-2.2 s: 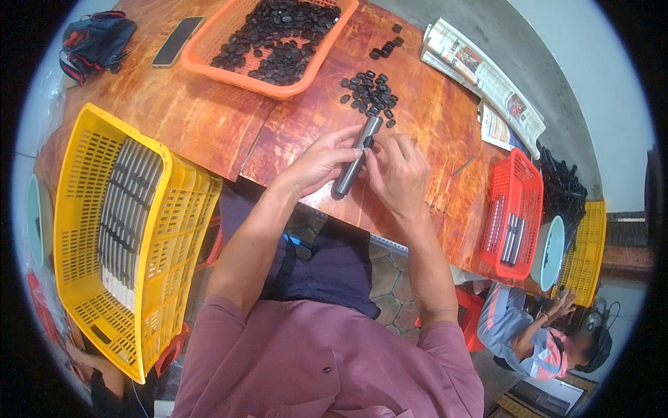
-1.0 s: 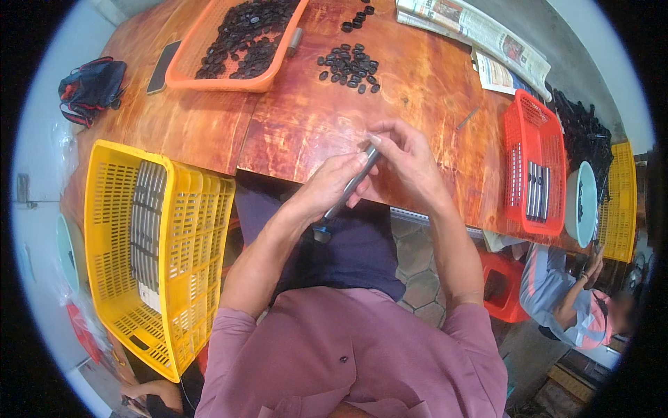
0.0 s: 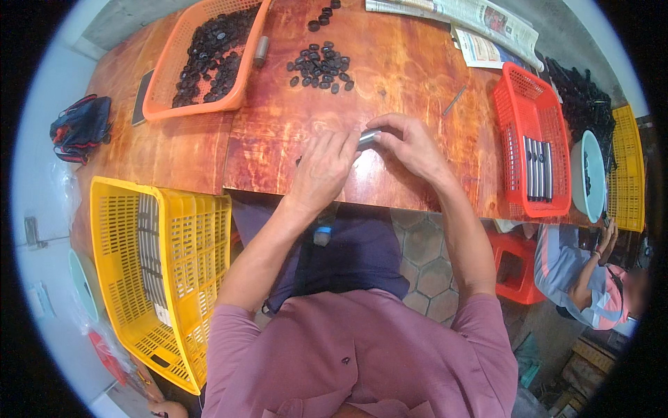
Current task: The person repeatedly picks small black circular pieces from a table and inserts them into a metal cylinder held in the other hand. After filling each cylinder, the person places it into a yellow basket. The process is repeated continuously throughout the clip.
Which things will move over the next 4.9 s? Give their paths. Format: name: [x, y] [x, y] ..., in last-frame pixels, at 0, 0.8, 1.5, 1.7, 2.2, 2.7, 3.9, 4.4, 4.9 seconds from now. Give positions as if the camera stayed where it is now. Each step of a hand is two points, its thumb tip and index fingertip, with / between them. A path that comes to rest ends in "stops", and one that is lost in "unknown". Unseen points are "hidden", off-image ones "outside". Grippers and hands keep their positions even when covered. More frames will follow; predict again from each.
gray metal cylinder: [340, 147] [343, 154] [338, 156] [349, 145] [372, 123] [256, 195] [189, 296] stops
left hand: [355, 157]/[355, 133] [355, 163]/[355, 140] [353, 159]/[351, 143] [367, 153]/[363, 152] [383, 146]/[377, 141] [261, 206]/[263, 196] [194, 307]/[186, 306] [195, 306]/[184, 305] [182, 301]/[165, 291]
right hand: [378, 136]/[372, 129] [380, 150]/[378, 138] [361, 104]/[369, 104] [376, 104]/[385, 111] [393, 93]/[397, 101] [399, 65]/[399, 77] [400, 80]/[406, 93] [401, 82]/[407, 89] [396, 83]/[400, 89]

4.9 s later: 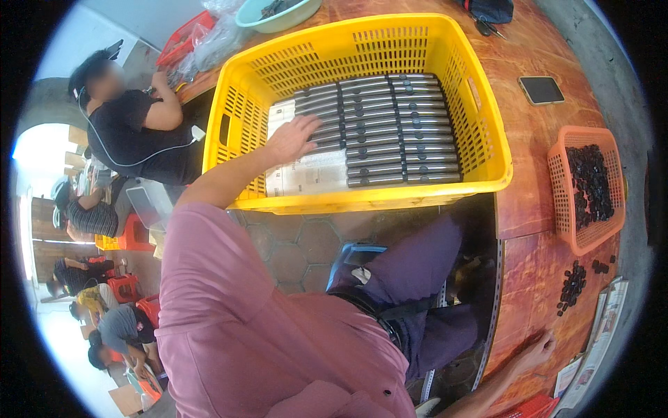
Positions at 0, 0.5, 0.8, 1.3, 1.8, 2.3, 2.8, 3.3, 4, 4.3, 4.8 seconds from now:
left hand: [313, 143]/[317, 118] [307, 119]/[311, 100] [341, 99]/[353, 81] [483, 325]/[500, 327] [515, 271]/[533, 255] [516, 274]/[531, 258] [515, 273]/[530, 258] [515, 266]/[528, 252] [515, 266]/[527, 255] [516, 258]/[527, 250] [517, 256]/[528, 248]
right hand: [553, 331]/[546, 332] [549, 328]/[541, 333] [543, 322]/[540, 324] [549, 318]/[546, 318] [546, 318]/[543, 318] [541, 327]/[539, 328] [537, 313]/[548, 311] [533, 308]/[544, 305] [535, 311]/[541, 312] [533, 315]/[539, 314] outside

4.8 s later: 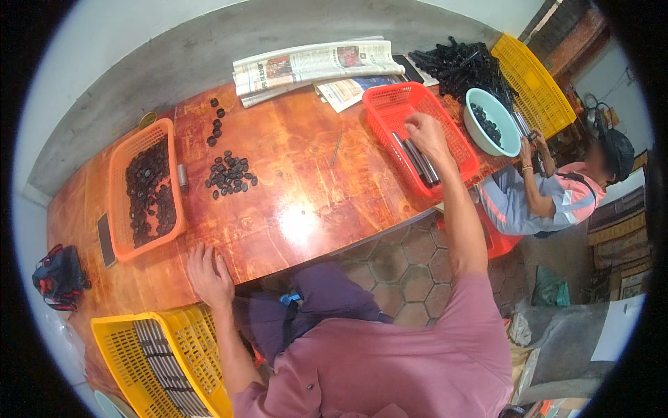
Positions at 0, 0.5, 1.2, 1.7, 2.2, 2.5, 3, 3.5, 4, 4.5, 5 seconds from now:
gray metal cylinder: [421, 160] [426, 153] [275, 248] [250, 237] [253, 237] [252, 239] [253, 239] [254, 238] [255, 239] [254, 240] [256, 262]
small black oval piece: [254, 181] [254, 181] [254, 181] [258, 177] [266, 185] [263, 185] [265, 188] [267, 188] [261, 194] [244, 228] hidden
left hand: [218, 258]/[209, 248] [222, 255]/[212, 246] [276, 242]/[275, 223] [240, 232]/[247, 222] [242, 233]/[249, 220] [241, 233]/[247, 219] [243, 234]/[247, 219] [243, 233]/[248, 218] [244, 232]/[250, 219] [244, 234]/[245, 217] [245, 248]/[256, 239]
right hand: [406, 126]/[406, 120] [409, 121]/[409, 114] [258, 211]/[257, 205] [256, 181]/[256, 172] [263, 179]/[266, 177] [266, 187]/[264, 177] [266, 191]/[266, 182] [269, 191]/[266, 183] [263, 198]/[261, 189] [251, 231]/[244, 224] [254, 243]/[247, 233]

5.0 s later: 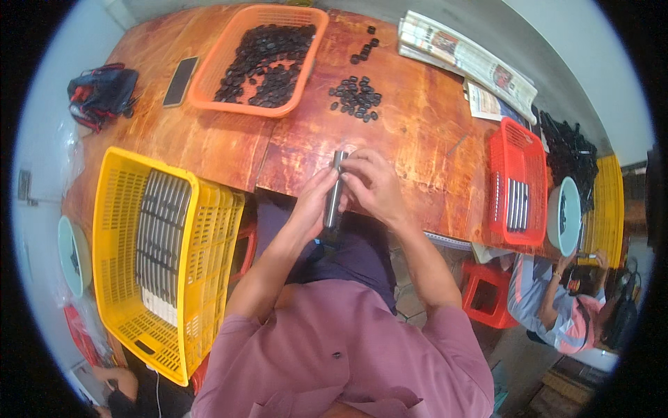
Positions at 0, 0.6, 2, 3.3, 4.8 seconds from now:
gray metal cylinder: [335, 190] [346, 222] [363, 151] [361, 154] [126, 273]
left hand: [333, 170]/[346, 170] [343, 191]/[355, 206] [363, 160]/[366, 142] [365, 162]/[367, 146] [157, 244]/[142, 232]
right hand: [349, 172]/[349, 159] [346, 181]/[345, 180] [383, 149]/[382, 142] [376, 119]/[383, 116] [411, 103]/[411, 106]

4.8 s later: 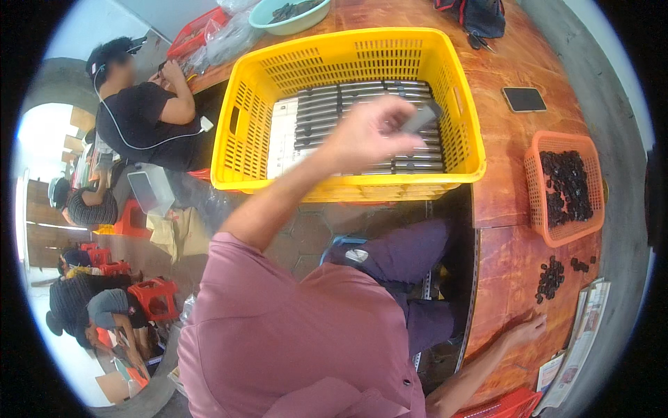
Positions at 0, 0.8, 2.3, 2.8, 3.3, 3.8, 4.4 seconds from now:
gray metal cylinder: [402, 127] [319, 144] [319, 149] [322, 149] [322, 149] hidden hidden
left hand: [419, 148]/[415, 119] [309, 150]/[306, 139] [327, 161]/[320, 151] [330, 160]/[324, 148] [376, 126]/[374, 121] [446, 324]/[459, 320] [500, 262]/[503, 258]
right hand: [546, 315]/[541, 315] [541, 312]/[539, 313] [541, 306]/[536, 312] [539, 307]/[536, 312] [538, 307]/[536, 312] [518, 339]/[519, 339] [475, 413]/[476, 412]

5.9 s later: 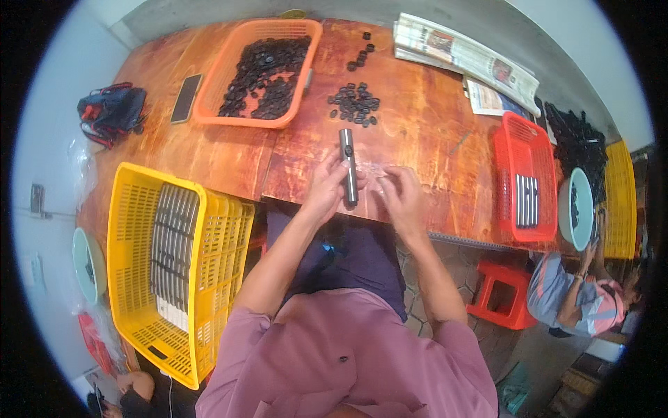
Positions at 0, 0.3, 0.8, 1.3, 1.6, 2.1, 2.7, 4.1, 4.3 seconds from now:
gray metal cylinder: [349, 167] [350, 170] [351, 172] [349, 170] [349, 170] [350, 170] [351, 171] [348, 185] [350, 201]
small black oval piece: [373, 120] [373, 120] [373, 120] [374, 120] [377, 127] [381, 135] [375, 132] hidden hidden
left hand: [347, 162]/[351, 152] [347, 163]/[350, 150] [348, 165]/[349, 150] [345, 161]/[350, 149] [346, 162]/[351, 149] [347, 163]/[350, 146] [348, 162]/[352, 147] [346, 166]/[354, 158] [352, 180]/[364, 183]
right hand: [384, 180]/[388, 170] [387, 185]/[390, 181] [384, 186]/[387, 181] [377, 124]/[376, 116] [381, 130]/[382, 120] [378, 137]/[378, 132] [381, 138]/[378, 126] [358, 175]/[357, 164] [371, 168]/[372, 158]

